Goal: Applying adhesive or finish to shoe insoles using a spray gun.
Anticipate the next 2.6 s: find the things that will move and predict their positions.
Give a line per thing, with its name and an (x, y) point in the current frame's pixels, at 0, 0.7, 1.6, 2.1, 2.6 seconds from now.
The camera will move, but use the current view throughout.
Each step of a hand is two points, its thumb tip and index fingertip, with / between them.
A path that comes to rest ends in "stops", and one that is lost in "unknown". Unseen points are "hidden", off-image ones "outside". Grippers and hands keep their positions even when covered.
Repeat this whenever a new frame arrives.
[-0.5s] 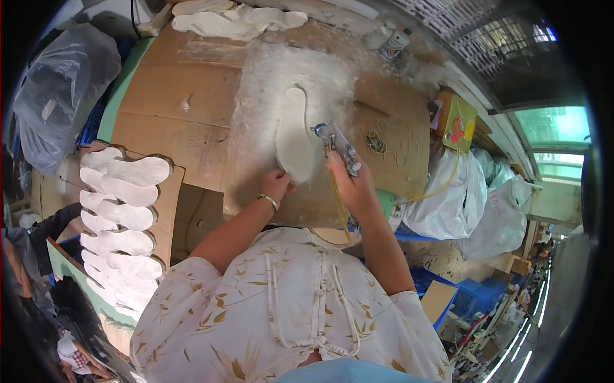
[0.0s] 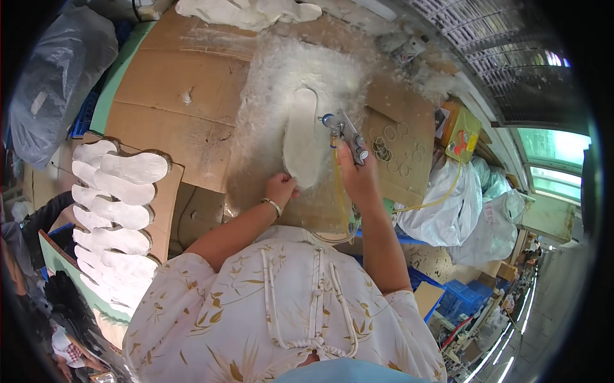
metal spray gun with yellow hose: (347, 135) (348, 137) (341, 158) (335, 172) (341, 183)
right hand: (342, 145)/(345, 150) (342, 148)/(343, 150) (336, 171)/(339, 175) (333, 183)/(339, 188) (336, 193)/(343, 197)

